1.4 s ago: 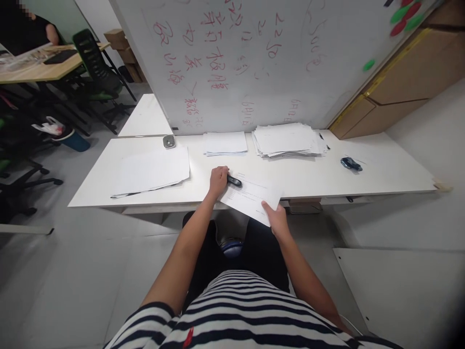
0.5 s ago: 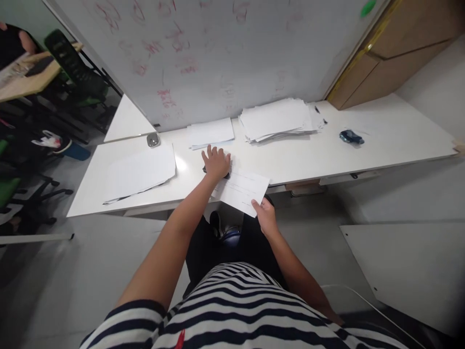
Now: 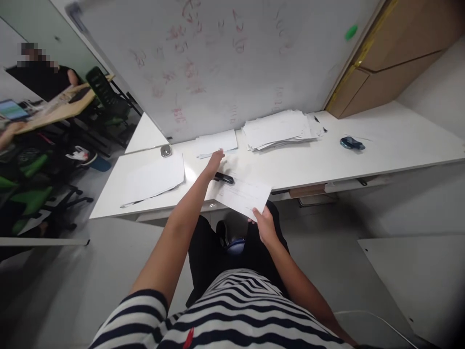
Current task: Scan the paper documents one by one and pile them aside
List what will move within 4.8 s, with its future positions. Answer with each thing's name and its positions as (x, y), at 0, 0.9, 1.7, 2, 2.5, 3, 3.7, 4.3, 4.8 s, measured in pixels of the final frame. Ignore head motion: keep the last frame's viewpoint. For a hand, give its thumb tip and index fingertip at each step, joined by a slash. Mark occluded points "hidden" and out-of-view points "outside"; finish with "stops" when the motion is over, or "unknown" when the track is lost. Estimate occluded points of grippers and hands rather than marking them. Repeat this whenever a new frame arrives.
black stapler: (222, 177) (222, 178) (219, 178) (219, 178) (219, 178) (219, 177) (207, 175) stops
white sheets with faint print: (245, 195) (238, 146) (213, 145) stops
plain white sheets: hidden hidden hidden hidden (273, 130) (273, 129) (250, 194) (234, 181) (220, 179)
left hand: (221, 152)/(223, 153) (222, 181)/(218, 175) (222, 181)/(216, 175) (221, 181)/(216, 175) (221, 181)/(216, 175) (221, 180)/(216, 174) (221, 199)/(230, 199) (202, 194)/(204, 193) (193, 194)/(191, 195)
right hand: (253, 208)/(253, 205) (256, 153)/(256, 153) (254, 147)/(260, 142) (259, 144)/(258, 145) (259, 146)/(259, 147) (255, 149)/(254, 150) (276, 207)/(278, 207) (260, 196)/(263, 194) (239, 180)/(243, 176)

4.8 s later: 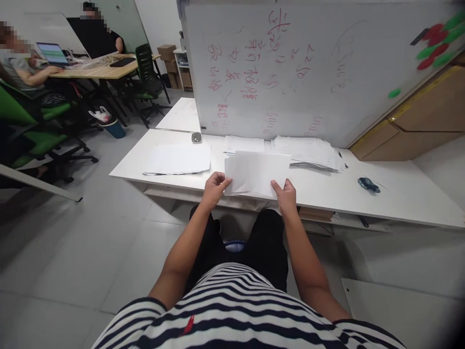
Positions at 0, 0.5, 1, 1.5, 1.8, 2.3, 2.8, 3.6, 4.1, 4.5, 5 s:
plain white sheets: (256, 174) (285, 190) (322, 218) (321, 216) (317, 214) (318, 207) (271, 181) (250, 177) (259, 183) (259, 180) (282, 214)
single white sheet: hidden (248, 175) (290, 145) (310, 135) (321, 130) (306, 150) stops
left hand: (231, 179)/(226, 180) (236, 174)/(228, 178) (288, 138)/(282, 138) unknown
right hand: (273, 181)/(275, 179) (292, 201)/(292, 199) (327, 234)/(326, 233) (329, 235)/(327, 233) (327, 234)/(324, 233) (322, 226)/(319, 223) (287, 193)/(288, 187) (264, 188)/(269, 182) (272, 185)/(277, 180) (273, 192)/(272, 188) (292, 229)/(291, 226)

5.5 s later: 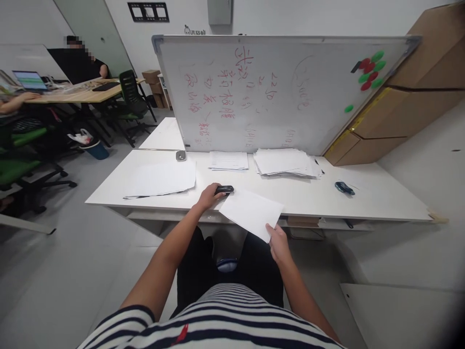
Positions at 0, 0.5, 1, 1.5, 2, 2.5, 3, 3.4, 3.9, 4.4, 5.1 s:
plain white sheets: (251, 211) (248, 212) (250, 214) (277, 209) (244, 165) (227, 160) stops
left hand: (224, 194)/(222, 188) (232, 173)/(230, 176) (240, 176)/(238, 169) (226, 199)/(225, 189) (224, 193)/(221, 186) (222, 188)/(218, 182) stops
right hand: (266, 223)/(266, 220) (262, 219)/(261, 216) (261, 223)/(259, 220) (293, 223)/(293, 222) (259, 173)/(259, 174) (256, 170)/(257, 164) (266, 177)/(271, 168) (276, 174)/(276, 168) (267, 167)/(273, 166) (264, 165)/(272, 164) (273, 162)/(274, 164)

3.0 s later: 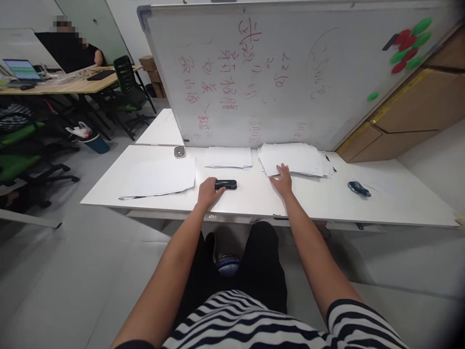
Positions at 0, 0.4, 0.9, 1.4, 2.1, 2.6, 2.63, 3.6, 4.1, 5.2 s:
white sheets with a square picture: hidden hidden hidden hidden (282, 153) (260, 205) (259, 208) (250, 201) (267, 210) (252, 211)
left hand: (223, 188)/(219, 182) (224, 187)/(219, 182) (223, 187)/(219, 182) (223, 187)/(219, 182) (224, 187)/(219, 180) (226, 199)/(227, 194) (230, 203)/(229, 197) (232, 204)/(234, 200) (239, 190)/(240, 186) (225, 185)/(225, 189)
right hand: (271, 176)/(277, 166) (282, 172)/(282, 166) (273, 165)/(279, 164) (269, 163)/(279, 161) (280, 160)/(280, 162) (280, 217)/(271, 206) (279, 219)/(271, 209) (261, 208)/(262, 203) (280, 227)/(282, 222) (265, 223)/(266, 220)

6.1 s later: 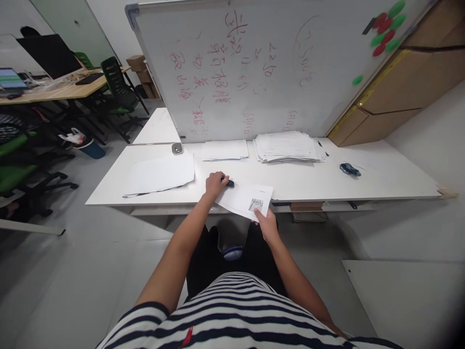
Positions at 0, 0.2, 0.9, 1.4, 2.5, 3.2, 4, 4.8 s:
white sheets with a square picture: (246, 200) (246, 199) (245, 200) (257, 210) (269, 164) (223, 150) stops
white sheets with printed text: hidden hidden hidden hidden hidden hidden (283, 144) (276, 195)
right hand: (255, 208)/(255, 206) (255, 209)/(255, 206) (256, 210)/(256, 209) (274, 218)/(274, 216) (275, 174)/(275, 172) (260, 158)/(262, 149) (285, 158)/(281, 156) (291, 198)/(287, 199)

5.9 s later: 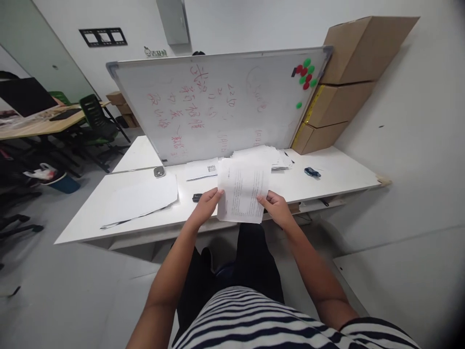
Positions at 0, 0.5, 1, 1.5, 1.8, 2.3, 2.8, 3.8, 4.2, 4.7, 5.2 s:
black stapler: (199, 198) (199, 198) (199, 198) (199, 198) (199, 198) (199, 198) (199, 198) (199, 198) (208, 201) stops
white sheets with printed text: (243, 192) (237, 192) (257, 196) (294, 236) (310, 223) (273, 192) (232, 185) (258, 217) (251, 222) (233, 222) (234, 218)
single sheet with printed text: hidden hidden (228, 178) (246, 151) (256, 160) stops
left hand: (223, 192)/(226, 200) (217, 197)/(207, 208) (216, 182)/(207, 194) (255, 155)/(256, 157) (278, 194)/(278, 197) (255, 193)/(251, 187) (224, 195)/(219, 189) (231, 213)/(229, 208) (209, 204)/(211, 198) (211, 207)/(213, 200) (217, 187)/(217, 186)
right hand: (259, 198)/(255, 195) (252, 193)/(249, 193) (273, 202)/(270, 202) (310, 241)/(304, 242) (322, 231)/(318, 230) (283, 203)/(282, 197) (242, 193)/(246, 184) (263, 232)/(263, 226) (263, 234)/(262, 230) (247, 230)/(246, 226) (248, 227)/(245, 224)

